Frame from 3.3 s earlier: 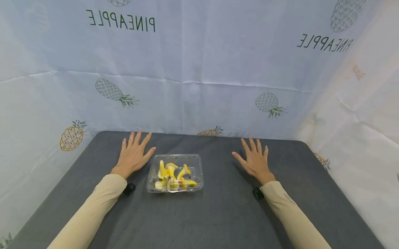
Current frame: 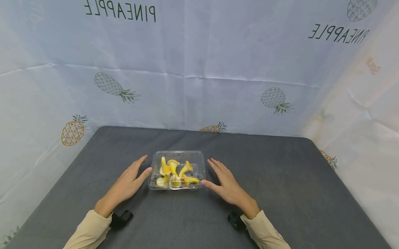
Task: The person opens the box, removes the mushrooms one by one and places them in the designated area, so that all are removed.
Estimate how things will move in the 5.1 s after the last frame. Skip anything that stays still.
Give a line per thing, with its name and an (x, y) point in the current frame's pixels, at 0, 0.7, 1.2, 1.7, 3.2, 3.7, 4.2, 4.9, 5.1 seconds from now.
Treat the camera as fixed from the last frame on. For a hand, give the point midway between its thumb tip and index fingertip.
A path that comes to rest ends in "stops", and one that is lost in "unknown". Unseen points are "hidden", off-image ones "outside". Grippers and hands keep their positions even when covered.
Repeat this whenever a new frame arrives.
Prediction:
left hand: (147, 163) (150, 167) (148, 170) (149, 178) (148, 189) (149, 186) (149, 186) (150, 187) (149, 183)

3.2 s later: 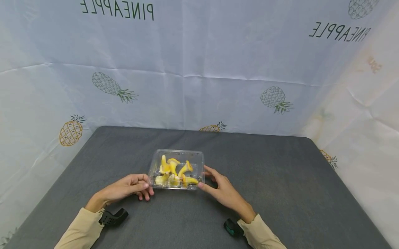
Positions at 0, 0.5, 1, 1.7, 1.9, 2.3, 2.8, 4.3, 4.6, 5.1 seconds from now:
left hand: (147, 189) (147, 187) (148, 187) (148, 188) (148, 183) (145, 162) (149, 161) (153, 166) (153, 166) unknown

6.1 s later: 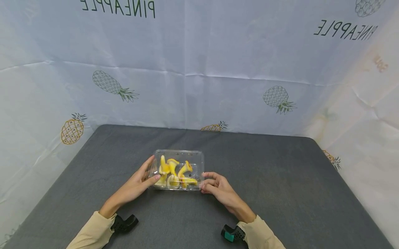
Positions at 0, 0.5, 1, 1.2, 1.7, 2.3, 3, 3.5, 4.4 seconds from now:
left hand: (155, 166) (155, 166) (152, 163) (148, 159) (147, 159) (155, 170) (156, 173) (158, 174) (159, 176)
right hand: (201, 182) (202, 177) (201, 178) (200, 177) (201, 171) (201, 160) (201, 154) stops

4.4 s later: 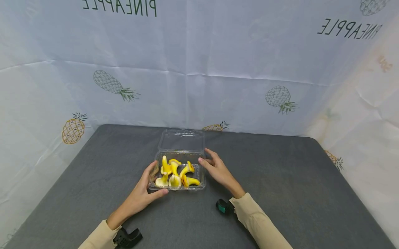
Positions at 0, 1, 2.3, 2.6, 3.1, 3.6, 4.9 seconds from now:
yellow mushroom with orange cap: (190, 181) (190, 181) (190, 181) (188, 180) (187, 180) (185, 179) (180, 175)
right hand: (202, 155) (194, 159) (180, 183) (180, 183) (180, 183) (178, 184) (172, 177)

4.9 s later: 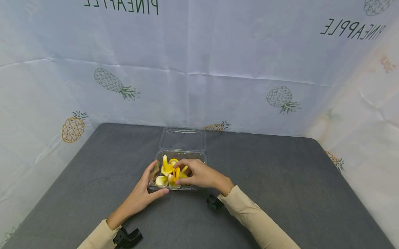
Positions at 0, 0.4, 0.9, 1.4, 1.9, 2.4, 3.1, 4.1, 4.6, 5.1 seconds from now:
yellow mushroom with orange cap: (180, 175) (182, 172) (187, 168) (192, 168) (196, 165) (210, 157) (225, 150) (235, 148) (237, 149) (239, 150)
right hand: (173, 176) (176, 173) (181, 170) (186, 170) (193, 167) (207, 158) (224, 150) (234, 147) (235, 147) (238, 147)

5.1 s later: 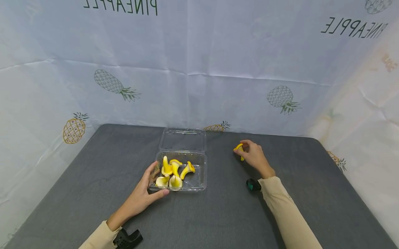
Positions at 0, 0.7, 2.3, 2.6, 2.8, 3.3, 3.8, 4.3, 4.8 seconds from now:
right hand: (239, 147) (244, 149) (235, 149) (229, 150) (225, 151) (210, 158) (195, 168) (183, 175) (172, 182)

